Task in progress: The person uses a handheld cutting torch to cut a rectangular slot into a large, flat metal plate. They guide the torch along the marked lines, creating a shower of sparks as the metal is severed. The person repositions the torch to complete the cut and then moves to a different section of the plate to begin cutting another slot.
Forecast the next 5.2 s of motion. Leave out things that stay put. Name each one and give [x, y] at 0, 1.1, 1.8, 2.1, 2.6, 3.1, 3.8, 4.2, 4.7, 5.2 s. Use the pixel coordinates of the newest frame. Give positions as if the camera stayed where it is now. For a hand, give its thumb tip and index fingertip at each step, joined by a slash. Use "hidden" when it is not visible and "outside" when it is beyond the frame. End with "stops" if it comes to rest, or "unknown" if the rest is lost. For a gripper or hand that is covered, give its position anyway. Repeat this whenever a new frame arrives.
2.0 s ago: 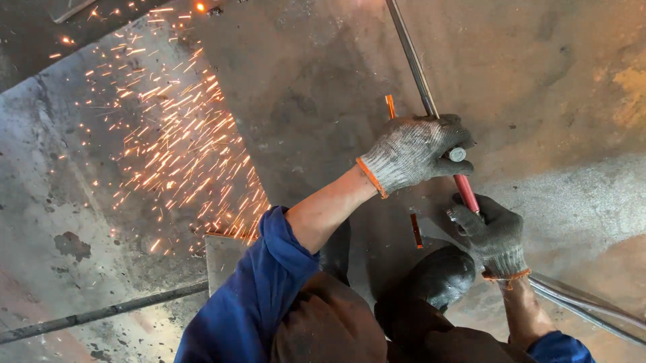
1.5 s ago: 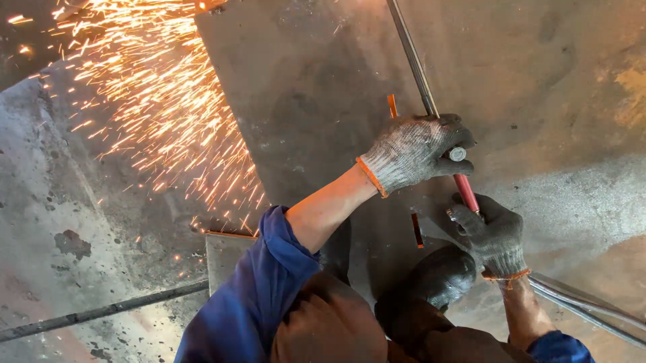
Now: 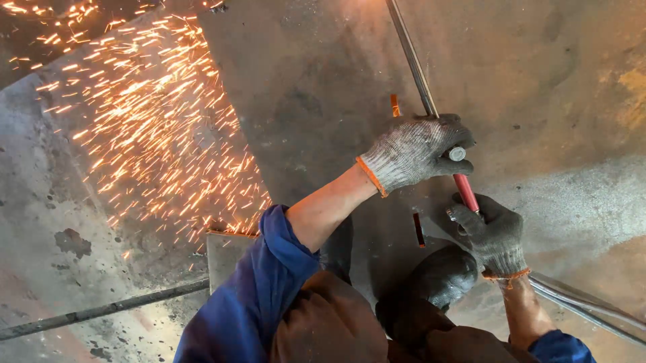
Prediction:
cutting torch with red handle: [456, 155] [452, 165] [443, 163] [441, 165] [441, 169] [444, 171] [441, 174] [443, 175] [444, 173] [467, 168]
left hand: [468, 171]/[466, 143] [465, 182]/[461, 153] [454, 177]/[448, 153] [453, 181]/[448, 153] [450, 182]/[448, 157] [455, 186]/[451, 157] [453, 189]/[449, 161] [455, 191]/[451, 160] [457, 187]/[451, 162] [485, 170]/[498, 146]
right hand: [455, 208]/[460, 198] [452, 216]/[456, 204] [447, 216]/[452, 205] [445, 216]/[449, 206] [445, 221]/[450, 210] [447, 223]/[453, 213] [444, 225]/[448, 215] [444, 226]/[449, 216] [447, 226]/[450, 218] [469, 222]/[469, 208]

